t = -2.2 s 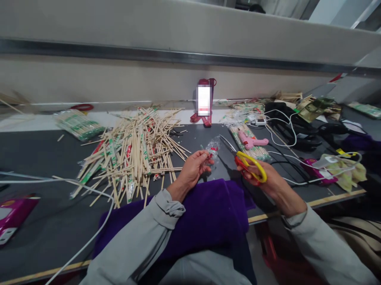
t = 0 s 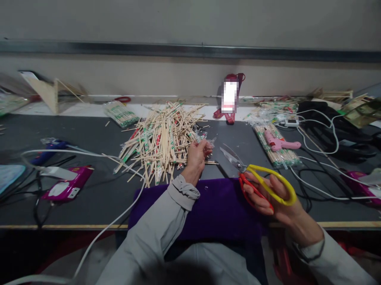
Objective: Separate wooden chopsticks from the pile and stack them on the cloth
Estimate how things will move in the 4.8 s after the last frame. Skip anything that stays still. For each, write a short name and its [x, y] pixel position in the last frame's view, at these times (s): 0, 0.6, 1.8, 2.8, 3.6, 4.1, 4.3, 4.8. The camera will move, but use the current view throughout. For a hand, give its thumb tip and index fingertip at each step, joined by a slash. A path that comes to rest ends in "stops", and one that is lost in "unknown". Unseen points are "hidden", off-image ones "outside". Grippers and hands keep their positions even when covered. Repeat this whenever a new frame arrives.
scissors with yellow and red handles: [257, 179] [239, 187] [242, 188] stops
clear plastic wrapper: [205, 142] [231, 149] [233, 163] [235, 155] [234, 163] [224, 156] [216, 150] [224, 153]
left hand: [209, 139]/[205, 142] [226, 150]/[230, 144] [230, 159]/[233, 156] [231, 155]/[229, 155] [234, 160]/[230, 151] [221, 149]/[219, 151] [221, 153]/[218, 152] [225, 152]/[225, 151]
right hand: [267, 175]/[244, 178] [239, 177]/[239, 167] [238, 163]/[236, 156] [237, 155]/[237, 159] [230, 153]/[232, 156] [226, 156]/[223, 156] [220, 160]/[213, 153] [229, 153]/[224, 154]

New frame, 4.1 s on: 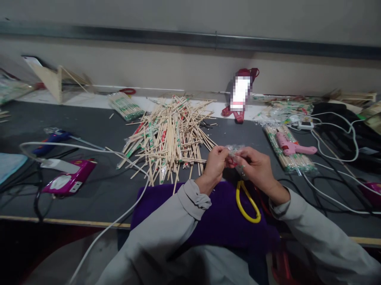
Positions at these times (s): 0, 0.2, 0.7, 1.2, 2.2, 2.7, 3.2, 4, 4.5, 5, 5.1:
clear plastic wrapper: [235, 158] [226, 151] [235, 154] [239, 167] [241, 164] [240, 163] [238, 165] [274, 110] hidden hidden hidden
left hand: [232, 150]/[228, 152] [231, 154]/[228, 153] [236, 154]/[235, 153] [243, 164]/[239, 161] [240, 162]/[237, 161] [243, 159]/[237, 154] [239, 160]/[238, 160] [240, 161]/[242, 157] [239, 163]/[243, 165] stops
right hand: [237, 158]/[233, 158] [231, 162]/[223, 154] [240, 155]/[235, 155] [244, 160]/[240, 155] [244, 165]/[241, 164] [244, 159]/[244, 160] [243, 167]/[243, 170] [280, 112]/[278, 112] unknown

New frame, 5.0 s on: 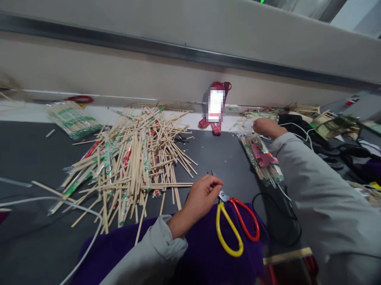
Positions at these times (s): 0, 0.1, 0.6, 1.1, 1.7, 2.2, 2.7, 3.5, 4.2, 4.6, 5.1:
pair of wooden chopsticks: [170, 185] [170, 185] [170, 185] [170, 185] [170, 185] [177, 190] [175, 180] [210, 172] [199, 212] [216, 189] [195, 178]
left hand: [219, 187]/[223, 188] [219, 187]/[223, 188] [220, 190]/[224, 191] [221, 191]/[225, 193] [233, 202]/[234, 203] [190, 231]/[191, 228] [181, 238]/[187, 229] [159, 190]/[159, 190] [196, 217]/[201, 199] [215, 191]/[219, 190] [202, 177]/[204, 176]
right hand: [255, 128]/[256, 128] [255, 126]/[257, 126] [247, 130]/[248, 132] [248, 132]/[251, 133] [245, 133]/[244, 136] [204, 188]/[203, 187] [198, 180]/[202, 181] [235, 179]/[236, 184] [217, 209]/[220, 213] [231, 172]/[233, 170] [205, 153]/[204, 153]

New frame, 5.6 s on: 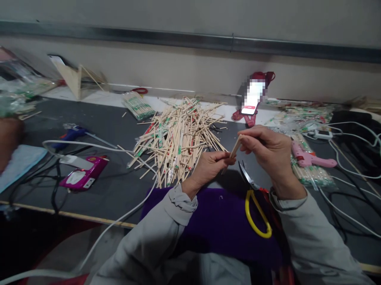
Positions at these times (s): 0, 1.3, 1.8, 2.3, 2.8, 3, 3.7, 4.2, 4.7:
pair of wooden chopsticks: [232, 154] [229, 161] [230, 153] [194, 136] hidden hidden hidden hidden hidden
single wooden chopstick: hidden hidden hidden hidden hidden [199, 178] [215, 172] [217, 164] [217, 164]
left hand: [234, 162]/[236, 160] [232, 160]/[234, 163] [232, 157]/[231, 159] [193, 136]/[197, 137] [195, 138]/[199, 140] [197, 138]/[201, 141] [201, 139]/[204, 141] [217, 148]/[215, 154] [220, 149]/[216, 156]
right hand: [242, 138]/[239, 138] [245, 130]/[252, 143] [236, 157]/[243, 165] [225, 170]/[219, 168] [199, 165]/[198, 162] [209, 169]/[212, 169] [232, 159]/[232, 160] [212, 160]/[219, 168] [221, 160]/[218, 159]

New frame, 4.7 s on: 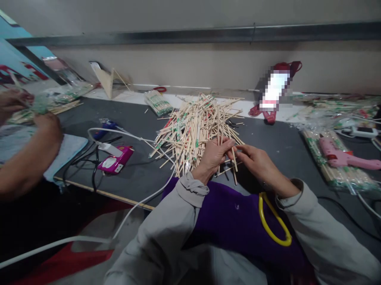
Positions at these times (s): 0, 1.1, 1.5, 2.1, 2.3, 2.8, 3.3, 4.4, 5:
single wooden chopstick: [233, 157] [232, 162] [232, 162] [239, 160] [236, 161] [249, 165] [250, 164] [252, 148] [246, 148]
left hand: [237, 140]/[233, 147] [229, 144]/[226, 135] [223, 147]/[226, 133] [237, 145]/[238, 145] [242, 147]/[240, 152] [257, 167]/[251, 171] [255, 166]/[256, 170] [254, 158]/[256, 161] [249, 154]/[246, 141]
right hand: [237, 152]/[235, 151] [245, 153]/[245, 159] [239, 155]/[242, 158] [238, 158]/[241, 164] [242, 152]/[245, 162] [261, 136]/[260, 147] [266, 134]/[263, 146] [265, 137]/[269, 153] [247, 153]/[246, 161]

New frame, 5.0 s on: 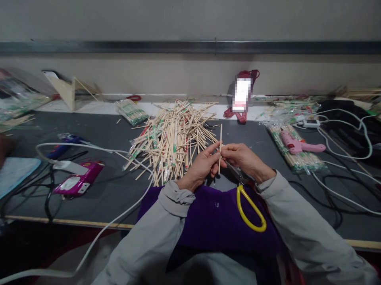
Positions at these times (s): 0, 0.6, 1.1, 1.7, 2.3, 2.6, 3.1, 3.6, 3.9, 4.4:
left hand: [223, 153]/[221, 142] [222, 152]/[223, 142] [222, 154]/[224, 154] [223, 152]/[221, 155] [227, 154]/[225, 160] [227, 154]/[225, 160] [225, 153]/[224, 155] [228, 157]/[227, 159] stops
right hand: [220, 153]/[222, 161] [236, 147]/[233, 150] [243, 167]/[242, 169] [226, 170]/[226, 175] [229, 175]/[229, 180] [229, 174]/[228, 180] [230, 172]/[226, 177] [230, 177]/[228, 185] [229, 180]/[228, 189] [230, 172]/[231, 180]

